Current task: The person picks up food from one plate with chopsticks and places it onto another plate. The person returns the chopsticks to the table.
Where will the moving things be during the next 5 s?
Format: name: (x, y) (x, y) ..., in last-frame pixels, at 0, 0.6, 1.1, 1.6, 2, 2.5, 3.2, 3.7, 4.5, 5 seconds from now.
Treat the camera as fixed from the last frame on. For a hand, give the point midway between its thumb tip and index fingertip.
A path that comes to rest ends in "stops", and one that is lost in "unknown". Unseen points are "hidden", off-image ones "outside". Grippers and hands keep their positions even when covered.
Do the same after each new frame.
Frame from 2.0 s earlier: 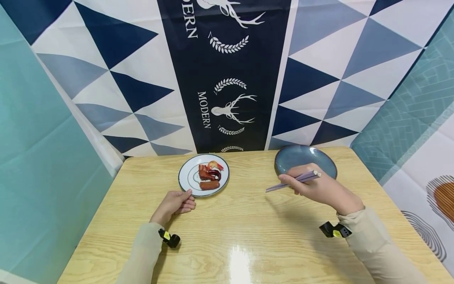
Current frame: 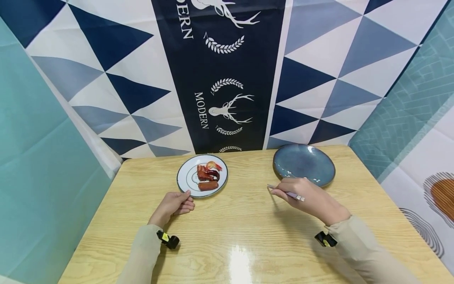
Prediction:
pair of purple chopsticks: (289, 194) (288, 194) (286, 197) (282, 200) (280, 201) (277, 201) (271, 202) (267, 202) (259, 206) (258, 208)
right hand: (282, 196) (282, 197) (280, 200) (278, 203) (280, 203) (279, 202) (275, 201) (272, 203) (266, 207) (265, 210)

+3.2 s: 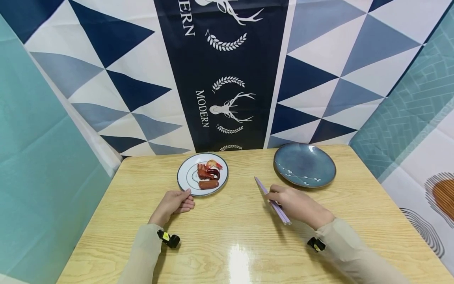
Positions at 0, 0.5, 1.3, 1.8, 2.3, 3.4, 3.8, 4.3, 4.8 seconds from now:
pair of purple chopsticks: (272, 201) (268, 201) (259, 205) (259, 207) (257, 206) (258, 206) (258, 206) (257, 205) (257, 203)
right hand: (276, 201) (273, 203) (267, 207) (266, 209) (265, 208) (266, 207) (266, 210) (265, 208) (265, 206)

